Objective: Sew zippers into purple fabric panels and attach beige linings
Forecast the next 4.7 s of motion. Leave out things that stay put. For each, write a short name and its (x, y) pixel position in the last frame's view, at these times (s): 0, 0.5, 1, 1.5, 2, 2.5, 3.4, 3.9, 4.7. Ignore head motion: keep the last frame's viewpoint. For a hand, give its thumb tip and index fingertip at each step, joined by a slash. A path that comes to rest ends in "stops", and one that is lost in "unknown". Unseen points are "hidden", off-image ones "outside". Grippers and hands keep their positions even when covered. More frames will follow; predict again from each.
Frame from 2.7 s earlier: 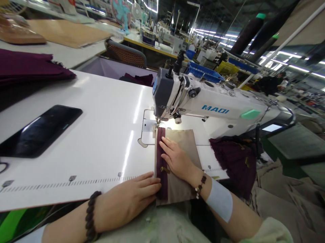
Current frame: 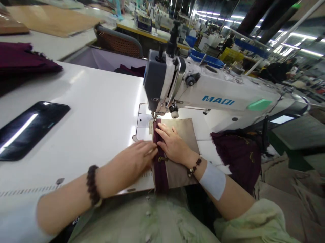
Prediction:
beige lining with purple zipper: (175, 153) (176, 154) (175, 154) (175, 155) (174, 155) (176, 155) (176, 143) (177, 155) (177, 153)
purple fabric panel with slit: (20, 55) (20, 55) (20, 55) (20, 55) (20, 55) (20, 55) hidden outside (69, 138)
left hand: (153, 159)/(159, 151) (162, 191)/(165, 187) (160, 190)/(163, 188) (162, 191)/(161, 191) (161, 190)/(160, 191) (163, 195)/(157, 195) unknown

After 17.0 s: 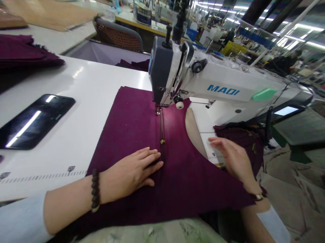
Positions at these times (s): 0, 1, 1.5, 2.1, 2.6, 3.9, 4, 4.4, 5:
beige lining with purple zipper: (192, 132) (194, 133) (193, 128) (191, 120) (189, 115) (188, 112) stops
purple fabric panel with slit: (152, 159) (149, 152) (150, 145) (145, 133) (144, 124) (143, 117) (143, 117) (145, 116) (145, 115)
left hand: (157, 181)/(163, 164) (161, 182)/(166, 164) (160, 170)/(165, 155) (158, 149)/(163, 138) (157, 136)/(162, 128) (154, 133)/(160, 125) (154, 132)/(159, 126) (161, 138)/(162, 124) (160, 138)/(162, 125)
right hand: (224, 145)/(214, 143) (170, 156)/(163, 143) (168, 147)/(163, 135) (165, 132)/(162, 121) (164, 122)/(161, 113) (161, 118)/(161, 114) stops

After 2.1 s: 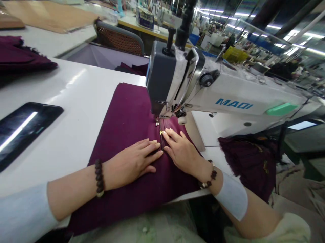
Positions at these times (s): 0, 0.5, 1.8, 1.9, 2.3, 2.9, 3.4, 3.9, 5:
beige lining with purple zipper: (194, 134) (192, 127) (192, 124) (192, 124) (191, 124) (192, 124) (191, 126) (192, 125) (201, 133)
purple fabric panel with slit: (142, 148) (141, 136) (141, 129) (141, 129) (143, 128) (143, 126) (141, 125) (141, 123) (142, 116)
left hand: (156, 167)/(163, 154) (156, 152)/(162, 141) (152, 148)/(159, 138) (152, 148)/(159, 139) (160, 154)/(162, 137) (159, 154)/(162, 138) (157, 151)/(161, 138) (157, 145)/(161, 133) (157, 140)/(161, 128)
right hand: (165, 146)/(162, 133) (164, 135)/(160, 123) (161, 130)/(161, 124) (161, 130)/(161, 123) (164, 129)/(161, 122) (163, 128)/(160, 123) (162, 127)/(160, 125) (162, 124)/(161, 127) unknown

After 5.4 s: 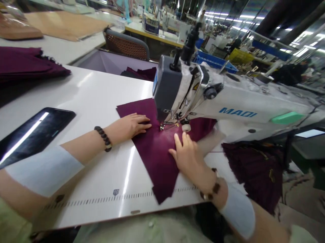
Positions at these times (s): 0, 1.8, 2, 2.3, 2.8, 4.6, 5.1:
beige lining with purple zipper: (208, 142) (196, 163) (200, 161) (195, 164) (194, 165) hidden hidden
purple fabric panel with slit: (161, 138) (168, 131) (168, 129) (171, 127) (172, 126) (173, 125) (173, 132)
left hand: (148, 132)/(153, 129) (162, 145)/(166, 145) (156, 146)/(166, 144) (153, 129)/(159, 129) (165, 137)/(164, 129) (171, 129)/(167, 133) (162, 131)/(166, 135)
right hand: (170, 148)/(175, 136) (237, 160)/(221, 159) (182, 183)/(173, 170) (176, 173)/(168, 163) (165, 156)/(164, 138) unknown

